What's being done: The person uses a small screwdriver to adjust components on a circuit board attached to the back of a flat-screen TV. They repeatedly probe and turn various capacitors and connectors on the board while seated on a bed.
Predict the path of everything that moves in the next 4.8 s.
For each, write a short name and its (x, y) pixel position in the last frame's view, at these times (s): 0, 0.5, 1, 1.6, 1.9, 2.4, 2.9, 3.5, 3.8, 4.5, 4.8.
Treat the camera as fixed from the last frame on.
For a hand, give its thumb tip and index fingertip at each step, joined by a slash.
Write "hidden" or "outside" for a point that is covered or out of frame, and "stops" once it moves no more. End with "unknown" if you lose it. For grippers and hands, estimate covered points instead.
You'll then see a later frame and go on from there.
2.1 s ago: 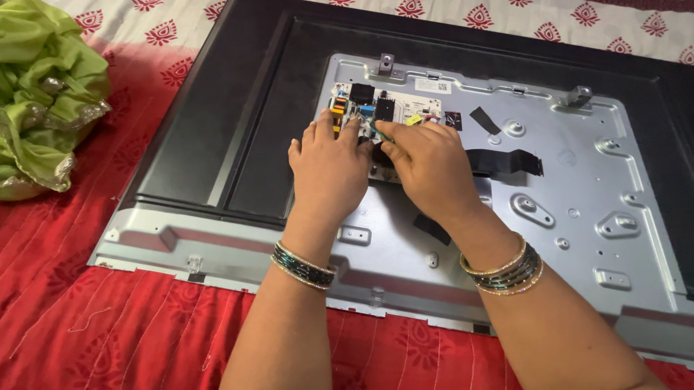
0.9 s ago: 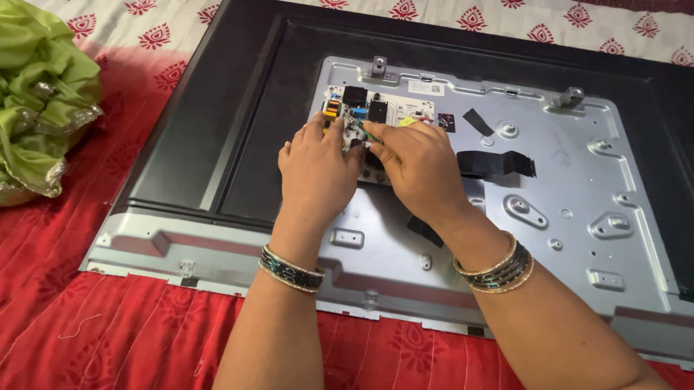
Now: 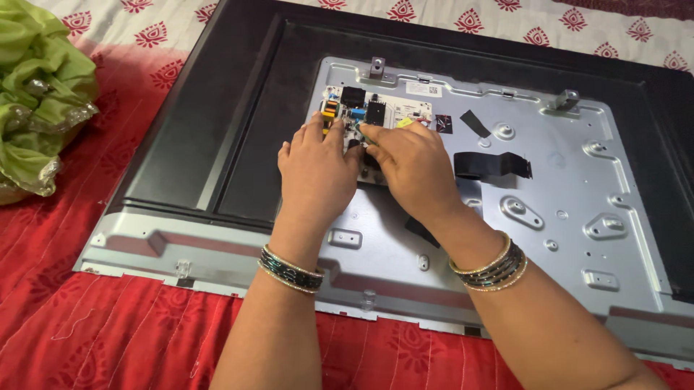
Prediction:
green-handled metal pry tool (screwdriver): (370, 139) (380, 135) (379, 140) (380, 136) (381, 140) (381, 139) (383, 144) (384, 148) (381, 150) (474, 123) (466, 134)
left hand: (357, 150)/(338, 122) (335, 139)/(336, 124) (340, 141)/(337, 123) (338, 139)/(334, 122) (342, 142)/(338, 121) (338, 148)/(332, 127) (342, 146)/(338, 123) (340, 146)/(335, 126) (341, 148)/(336, 128) (373, 166)/(366, 135) (399, 186)/(389, 145)
right hand: (368, 149)/(362, 128) (381, 142)/(380, 129) (380, 146)/(378, 135) (382, 141)/(380, 133) (383, 146)/(381, 137) (384, 143)/(382, 137) (387, 148)/(385, 141) (390, 150)/(386, 147) (386, 154)/(383, 150) (488, 131)/(474, 117) (468, 143)/(467, 128)

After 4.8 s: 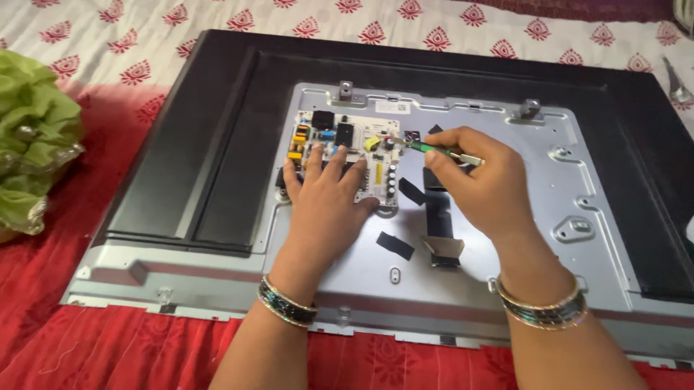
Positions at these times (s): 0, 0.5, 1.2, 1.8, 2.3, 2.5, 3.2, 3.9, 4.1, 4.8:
green-handled metal pry tool (screwdriver): (430, 149) (423, 161) (419, 161) (424, 159) (421, 160) (422, 158) (415, 159) (417, 161) (417, 158) (410, 159)
left hand: (374, 202)/(362, 162) (391, 211)/(380, 167) stops
right hand: (432, 159)/(432, 144) (415, 163)/(415, 154) (414, 164)/(414, 154) (415, 159)/(416, 163) (411, 160)/(415, 165) (412, 157)/(414, 161) (409, 162)/(413, 153) (408, 163)/(412, 158) (409, 159)/(412, 153) (402, 163)/(408, 155)

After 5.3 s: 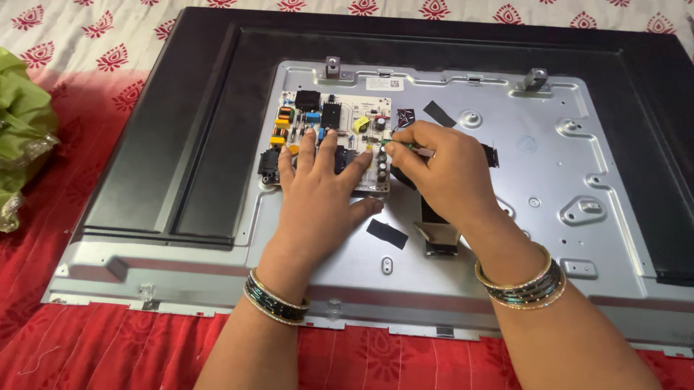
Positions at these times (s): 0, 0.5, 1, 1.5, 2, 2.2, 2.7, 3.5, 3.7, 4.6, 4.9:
green-handled metal pry tool (screwdriver): (402, 145) (397, 144) (395, 145) (390, 139) (376, 152) (368, 156) (371, 152) (352, 153) (349, 153) (366, 139) (360, 147)
left hand: (380, 206)/(369, 152) (381, 204)/(370, 151) (381, 203)/(368, 152) (380, 202)/(366, 150) (378, 203)/(364, 151) (376, 203)/(362, 153) (372, 204)/(363, 154) (326, 163)/(315, 137) (326, 165)/(313, 138) (325, 164)/(316, 139) (333, 162)/(323, 139)
right hand: (390, 149)/(396, 142) (387, 152)/(396, 141) (382, 149)/(393, 145) (380, 144)/(387, 129) (371, 160)/(368, 140) (366, 165)/(365, 148) (368, 159)/(367, 143) (363, 170)/(353, 150) (358, 170)/(350, 150) (378, 151)/(368, 139) (371, 157)/(365, 148)

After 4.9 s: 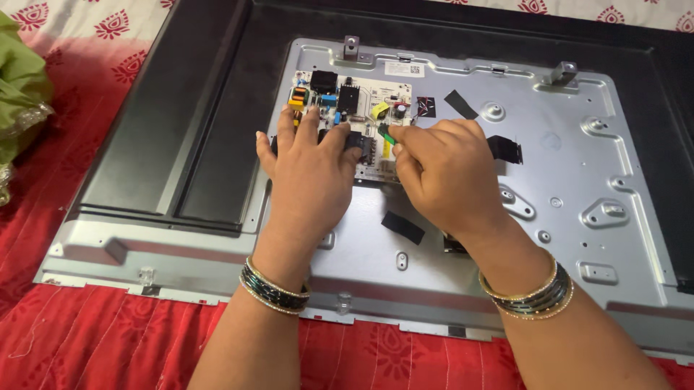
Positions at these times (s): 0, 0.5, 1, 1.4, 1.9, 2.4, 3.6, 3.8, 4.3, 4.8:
green-handled metal pry tool (screwdriver): (389, 138) (383, 142) (375, 141) (403, 131) (397, 138) (388, 141) stops
left hand: (356, 152)/(346, 127) (363, 159)/(344, 127) stops
right hand: (400, 149)/(393, 139) (393, 152)/(389, 145) (382, 161)/(379, 144) (411, 137)/(408, 132) (404, 142)/(404, 135) (391, 152)/(397, 151) (399, 146)/(402, 141) (399, 144)/(403, 143) (398, 143)/(404, 143) (394, 147)/(399, 145)

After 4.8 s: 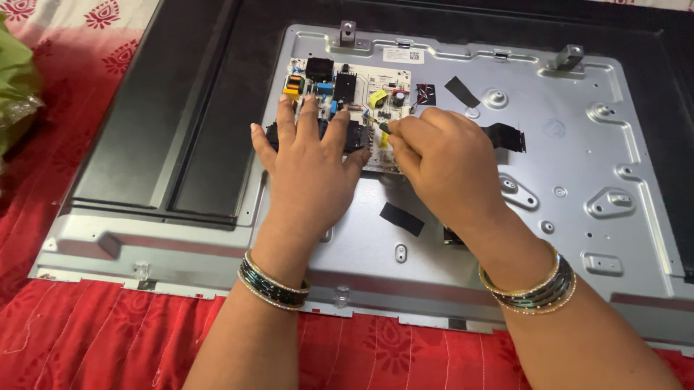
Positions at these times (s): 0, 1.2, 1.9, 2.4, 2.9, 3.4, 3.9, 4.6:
green-handled metal pry tool (screwdriver): (386, 128) (511, 60) (484, 108) (451, 85) (452, 91) (447, 94) (459, 87) (426, 100)
left hand: (363, 155)/(342, 113) (379, 159)/(365, 104) (418, 210)/(412, 165) (417, 211)/(412, 165) (418, 210)/(414, 166) stops
right hand: (391, 139)/(396, 137) (504, 76)/(523, 66) (454, 95)/(481, 98) (435, 73)/(426, 74) (432, 90)/(419, 86) (428, 93)/(415, 92) (442, 83)/(427, 86) (407, 107)/(406, 92)

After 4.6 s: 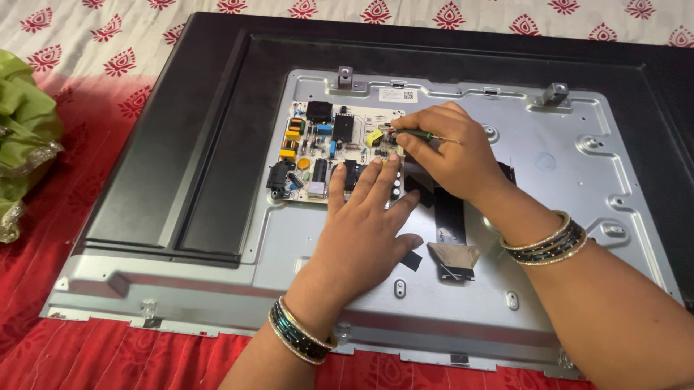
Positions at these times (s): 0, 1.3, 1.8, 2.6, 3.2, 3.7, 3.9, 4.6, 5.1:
green-handled metal pry tool (screwdriver): (419, 133) (414, 138) (418, 134) (432, 119) (440, 112) stops
right hand: (401, 141)/(400, 126) (395, 143)/(396, 132) (399, 138)/(400, 127) (414, 123)/(414, 110) (426, 113)/(421, 105) stops

